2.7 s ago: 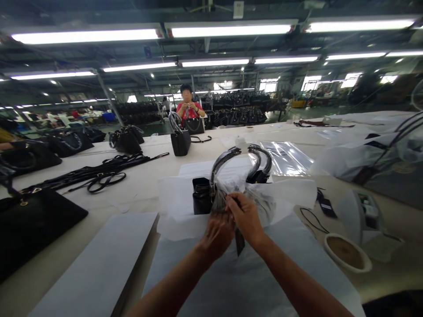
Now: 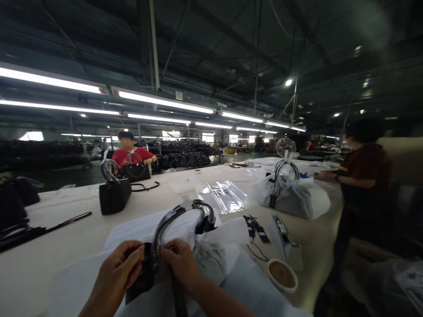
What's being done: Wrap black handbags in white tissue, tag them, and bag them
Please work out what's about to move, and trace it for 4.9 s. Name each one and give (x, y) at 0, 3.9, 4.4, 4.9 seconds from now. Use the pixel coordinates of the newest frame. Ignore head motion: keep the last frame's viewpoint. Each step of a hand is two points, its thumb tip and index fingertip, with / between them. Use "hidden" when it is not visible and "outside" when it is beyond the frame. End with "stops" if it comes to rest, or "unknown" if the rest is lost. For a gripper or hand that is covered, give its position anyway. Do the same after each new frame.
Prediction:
black hang tag with cord: (180, 298) hidden hidden (163, 260)

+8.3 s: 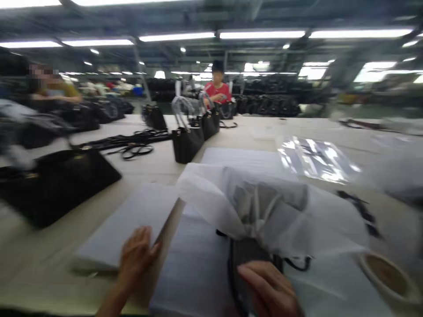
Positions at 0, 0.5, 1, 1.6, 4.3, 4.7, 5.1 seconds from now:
black handbag wrapped in white tissue: (258, 220) (253, 216) (247, 213) (247, 213) hidden hidden hidden
white cardboard sheet: (129, 225) (129, 225) (112, 226) (84, 227) hidden (264, 173) (264, 173)
clear plastic bag: (317, 160) (317, 160) (317, 160) (317, 160) (311, 154) (307, 150) (282, 146)
right hand: (253, 289)/(242, 272) (380, 274)/(379, 268) (198, 254)/(200, 256) (162, 231)/(154, 230) (295, 163)/(296, 166) (287, 149)/(287, 154) (265, 161)/(266, 158)

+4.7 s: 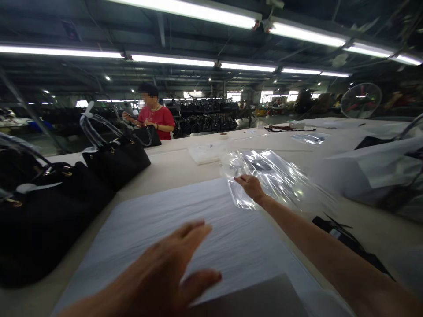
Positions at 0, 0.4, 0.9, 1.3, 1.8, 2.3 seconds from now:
clear plastic bag: (258, 176) (224, 183) (188, 199) (192, 197) (189, 200) (189, 211)
right hand: (234, 180)/(237, 187) (205, 220)/(207, 211) (204, 236)/(208, 236) (199, 229)/(199, 233) (186, 228)/(201, 229) (191, 222)/(202, 226)

